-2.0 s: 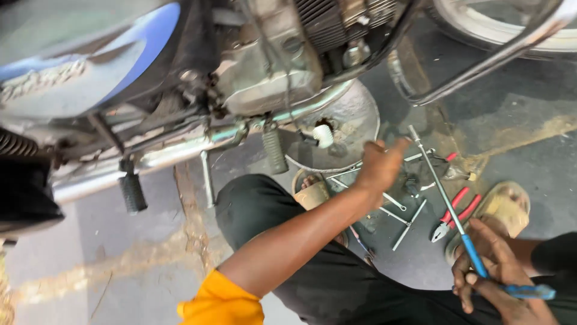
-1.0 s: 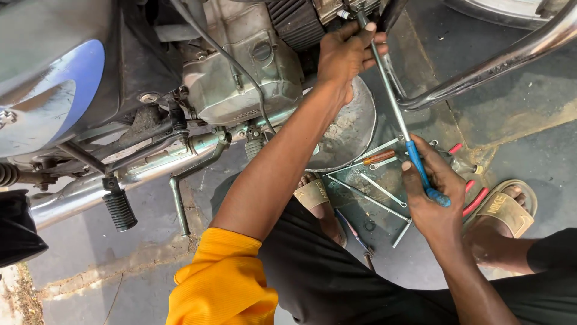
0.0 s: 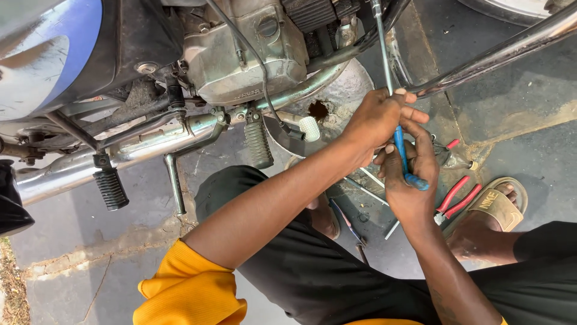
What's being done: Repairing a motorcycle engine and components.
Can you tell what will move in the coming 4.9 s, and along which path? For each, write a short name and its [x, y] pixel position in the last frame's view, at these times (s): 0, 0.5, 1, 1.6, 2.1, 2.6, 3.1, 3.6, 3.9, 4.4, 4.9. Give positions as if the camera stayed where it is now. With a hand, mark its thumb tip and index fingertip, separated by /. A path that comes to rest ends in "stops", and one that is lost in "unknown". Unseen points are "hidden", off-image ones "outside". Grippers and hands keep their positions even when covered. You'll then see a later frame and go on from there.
blue T-handle socket wrench: [390, 90] [392, 100] [391, 108] [406, 122] [411, 129] [411, 126] [417, 129] [410, 126] [414, 129] [408, 125] [405, 126]
left hand: [402, 91]/[411, 100] [402, 94]/[415, 110] [405, 99]/[412, 112] [414, 103]/[420, 113] [424, 128]/[427, 140] [420, 127]/[430, 124] [426, 119]/[433, 133] [420, 100]/[427, 104] [414, 90]/[418, 94] [404, 94]/[412, 96] [408, 93]/[413, 102]
right hand: [389, 148]/[398, 122] [382, 162]/[408, 138] [397, 192]/[408, 187] [416, 189]/[419, 186] [421, 191]/[428, 194] [434, 181]/[455, 172] [473, 269]/[490, 249] [465, 238]/[470, 222] [401, 230]/[408, 224] [408, 204]/[466, 190] [400, 204]/[396, 217]

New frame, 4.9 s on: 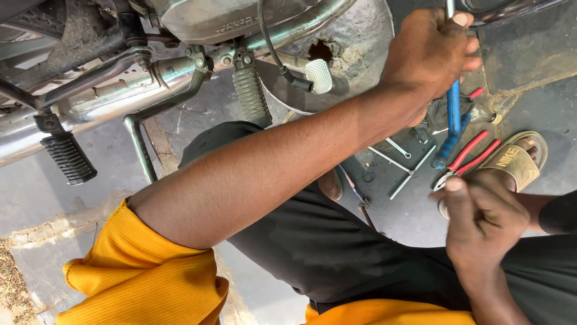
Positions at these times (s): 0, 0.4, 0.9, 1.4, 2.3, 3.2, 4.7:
blue T-handle socket wrench: [453, 68] [465, 68] [478, 75] [462, 88] [442, 83] [476, 75] [466, 43]
left hand: [468, 14]/[468, 31] [479, 9]/[481, 29] [488, 22]/[489, 41] [484, 20]/[494, 27] [471, 24]/[478, 25] outside/[498, 14] [471, 125]/[456, 136]
right hand: [450, 176]/[438, 191] [453, 152]/[418, 170] [475, 143]/[458, 151] [449, 163]/[428, 179] [467, 138]/[435, 157] [557, 118]/[495, 112] [428, 200]/[401, 136]

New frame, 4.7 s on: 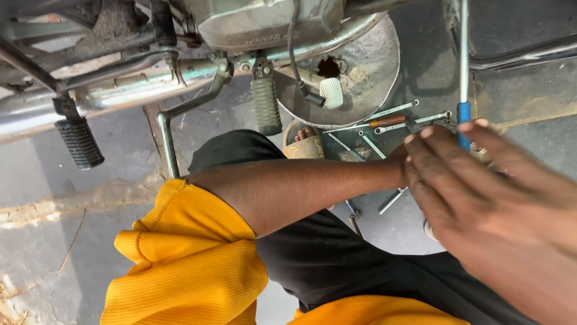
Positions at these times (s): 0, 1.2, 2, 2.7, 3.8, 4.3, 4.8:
blue T-handle socket wrench: [464, 77] [451, 77] [450, 78] [439, 230] hidden [543, 155] [543, 155]
dark grey rag: [459, 135] [459, 135] [459, 135] [459, 135] [459, 135] [459, 135] [505, 126]
clear plastic bottle: [495, 135] [495, 135] [495, 135] [495, 135] [495, 135] [494, 143] [494, 147]
left hand: [465, 149]/[451, 158] [449, 182]/[444, 140] [429, 150]/[422, 179] [369, 169]/[376, 125] [391, 170]/[399, 134] [388, 155]/[395, 116] [388, 159]/[403, 116]
right hand: [425, 212]/[405, 153] [460, 206]/[488, 181] [460, 219]/[434, 162] [456, 240]/[439, 233] unknown

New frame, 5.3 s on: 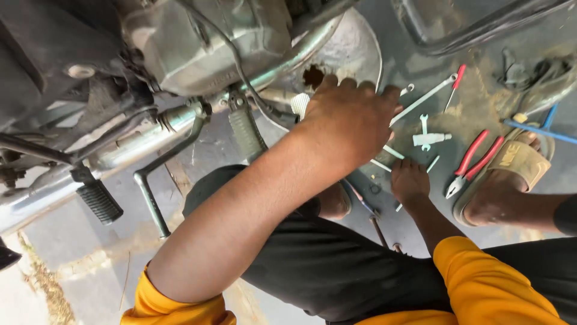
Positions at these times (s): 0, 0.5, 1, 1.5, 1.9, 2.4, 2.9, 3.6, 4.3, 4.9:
steel T-handle wrench with teal band: [380, 165] [399, 209] hidden hidden hidden hidden hidden hidden hidden hidden
left hand: [387, 132]/[389, 94] [383, 123]/[365, 97] [428, 23]/[401, 48] outside outside outside/[474, 23] outside/[453, 13] outside outside outside
right hand: [398, 176]/[403, 167] [408, 198]/[408, 185] [431, 184]/[450, 136] [439, 143]/[462, 97] [440, 125]/[460, 82] [449, 105]/[421, 98] [407, 206]/[449, 78] [441, 181]/[441, 120] [459, 159]/[426, 115] [466, 135]/[465, 90]

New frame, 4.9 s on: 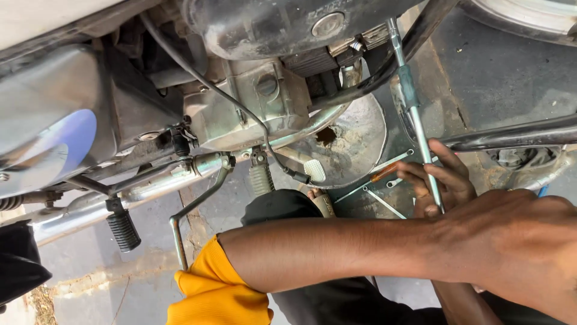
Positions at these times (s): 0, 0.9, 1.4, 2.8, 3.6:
steel T-handle wrench with teal band: [418, 126] [405, 177] [405, 276] [435, 153] [441, 176]
left hand: outside/[556, 276] [572, 296]/[552, 259] [420, 224]/[389, 211] [424, 82]/[430, 89] [444, 112]/[434, 120]
right hand: [426, 208]/[424, 176] [423, 204]/[422, 186] [425, 288]/[439, 245] [461, 187]/[463, 163] [439, 199]/[438, 191]

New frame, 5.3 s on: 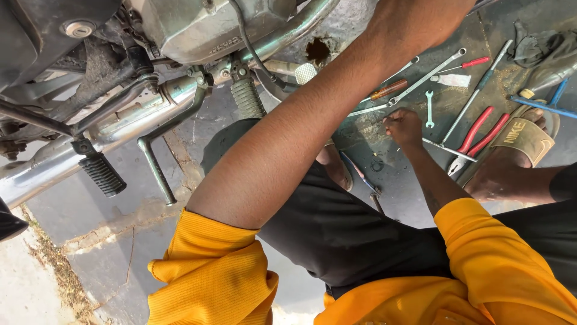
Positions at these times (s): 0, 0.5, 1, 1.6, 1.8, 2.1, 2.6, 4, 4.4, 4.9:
short silver ring spanner: [368, 110] [373, 112] [376, 122] [381, 134] stops
silver combination spanner: hidden hidden hidden hidden hidden hidden hidden hidden outside [558, 77]
right hand: [384, 119]/[386, 121] [381, 115]/[387, 118] [385, 102]/[404, 104] [378, 110]/[393, 103] [367, 119]/[387, 99] [375, 118]/[386, 102] [394, 108]/[394, 100] unknown

